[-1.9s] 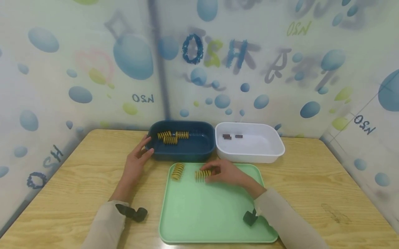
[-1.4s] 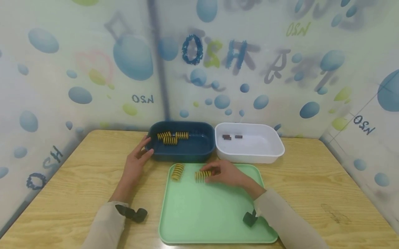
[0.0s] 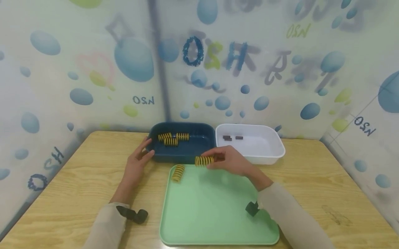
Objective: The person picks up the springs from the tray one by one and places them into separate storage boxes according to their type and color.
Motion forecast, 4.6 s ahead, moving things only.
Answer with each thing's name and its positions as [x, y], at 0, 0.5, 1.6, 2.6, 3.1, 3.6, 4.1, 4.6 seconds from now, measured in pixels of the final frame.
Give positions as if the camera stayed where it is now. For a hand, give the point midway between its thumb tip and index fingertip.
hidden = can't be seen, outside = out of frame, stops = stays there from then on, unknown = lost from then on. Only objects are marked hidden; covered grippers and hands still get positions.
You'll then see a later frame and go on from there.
yellow coil spring: [204, 160] [202, 155] [195, 146] [191, 139] [189, 138] [186, 139] [185, 140] [183, 141]
right hand: [201, 163] [200, 157] [191, 148] [188, 139] [185, 139] [182, 139] [182, 140] [181, 142]

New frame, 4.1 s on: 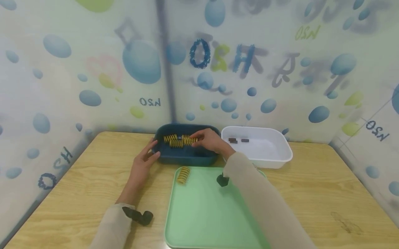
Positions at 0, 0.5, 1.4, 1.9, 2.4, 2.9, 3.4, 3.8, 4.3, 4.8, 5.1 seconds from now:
right hand: [187, 142] [186, 144] [187, 145] [188, 145] [188, 140] [188, 140] [186, 158] [181, 175] stops

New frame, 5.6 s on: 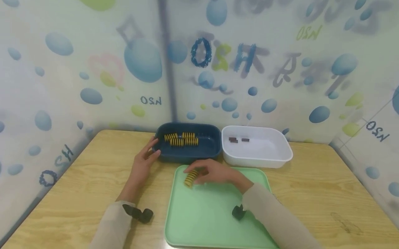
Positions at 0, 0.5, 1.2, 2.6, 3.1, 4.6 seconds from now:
yellow coil spring: [191, 177] [195, 179] [196, 180] [196, 180] [194, 174] [188, 145]
right hand: [186, 179] [191, 180] [193, 181] [193, 182] [192, 177] [185, 146]

